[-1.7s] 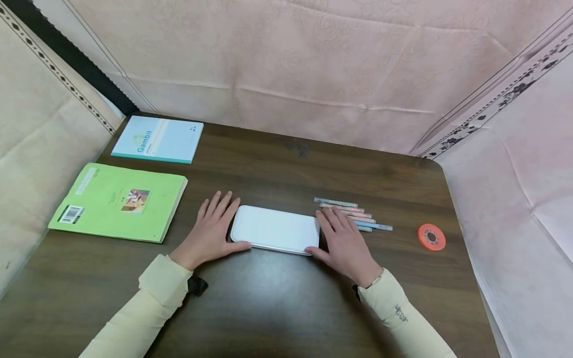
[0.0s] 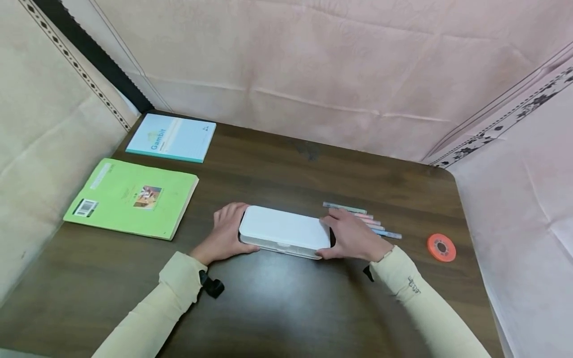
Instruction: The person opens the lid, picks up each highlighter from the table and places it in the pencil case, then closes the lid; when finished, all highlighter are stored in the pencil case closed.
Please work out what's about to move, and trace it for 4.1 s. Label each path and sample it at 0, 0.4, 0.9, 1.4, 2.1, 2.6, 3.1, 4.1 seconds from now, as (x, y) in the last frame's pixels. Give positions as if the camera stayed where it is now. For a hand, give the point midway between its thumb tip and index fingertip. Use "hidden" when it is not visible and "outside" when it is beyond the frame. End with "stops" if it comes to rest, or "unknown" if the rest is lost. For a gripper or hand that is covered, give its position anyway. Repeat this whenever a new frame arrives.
white pencil case: (285, 232) (285, 226) (287, 218) stops
green highlighter: (345, 208) (345, 208) (345, 208) (345, 208) (350, 209) (353, 203) (349, 194) (295, 222)
right hand: (317, 238) (332, 218) (332, 198) (362, 200) (358, 210) (363, 206) (364, 199) (309, 225)

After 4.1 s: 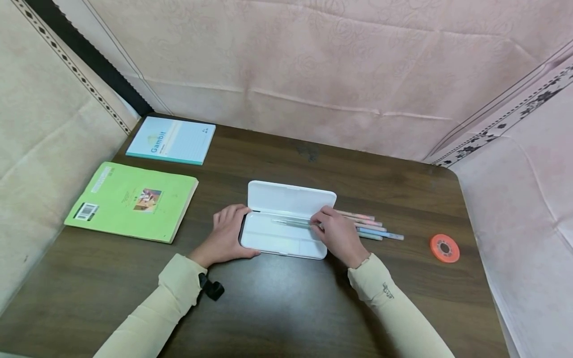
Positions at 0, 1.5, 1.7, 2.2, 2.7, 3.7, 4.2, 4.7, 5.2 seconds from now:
peach highlighter: (354, 215) (352, 214) (352, 214) (358, 202) (331, 210) (296, 229) (294, 234) stops
right hand: (309, 226) (364, 216) (363, 215) (373, 210) (347, 217) (310, 230) (361, 209) (376, 216) (372, 219)

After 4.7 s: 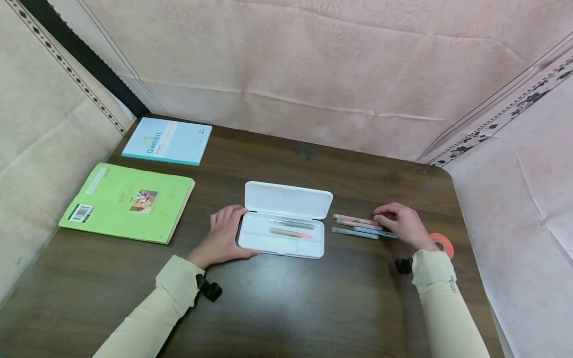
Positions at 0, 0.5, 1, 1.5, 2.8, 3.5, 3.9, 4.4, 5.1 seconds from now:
pink highlighter: (355, 220) (355, 218) (353, 215) (360, 200) (294, 228) stops
coral-capped highlighter: (359, 225) (359, 225) (359, 225) (359, 225) (359, 225) (359, 225) (360, 225) (357, 222) (350, 215)
right hand: (372, 215) (368, 218) (367, 218) (376, 208) (309, 229) (371, 220) (373, 226) (370, 225) (362, 219)

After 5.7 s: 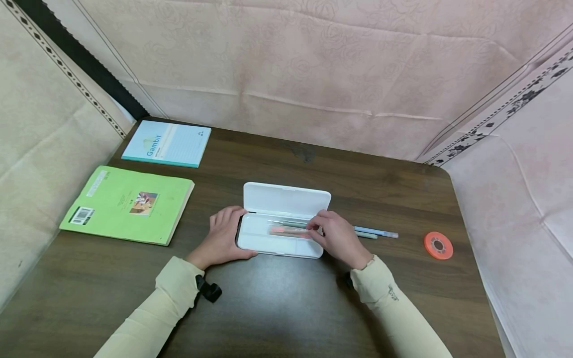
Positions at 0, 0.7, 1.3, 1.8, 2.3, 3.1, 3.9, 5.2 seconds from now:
blue highlighter: (376, 232) (376, 232) (375, 231) (374, 231) (373, 229) (316, 224) (267, 238) (267, 238)
right hand: (305, 233) (303, 233) (352, 219) (380, 230) (380, 232) (327, 227) (273, 240) (360, 230)

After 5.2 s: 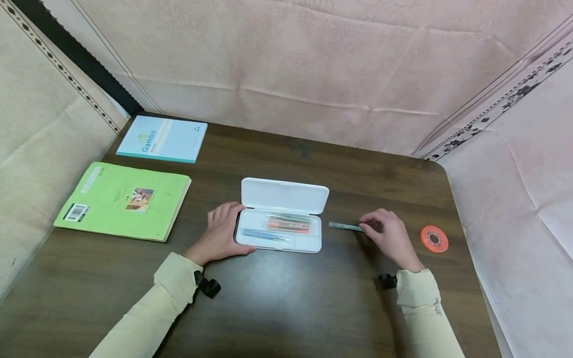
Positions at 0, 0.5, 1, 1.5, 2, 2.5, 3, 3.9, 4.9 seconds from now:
white pencil case: (281, 215) (281, 215) (281, 215) (281, 215) (281, 215) (281, 215) (281, 215) (281, 215) (280, 229)
green highlighter: (351, 228) (351, 227) (352, 222) (298, 231) (269, 239) (268, 240) (269, 240) (269, 240) hidden
right hand: (358, 225) (359, 230) (361, 227) (311, 232) (278, 240) (278, 238) (309, 212) (325, 190) (315, 231)

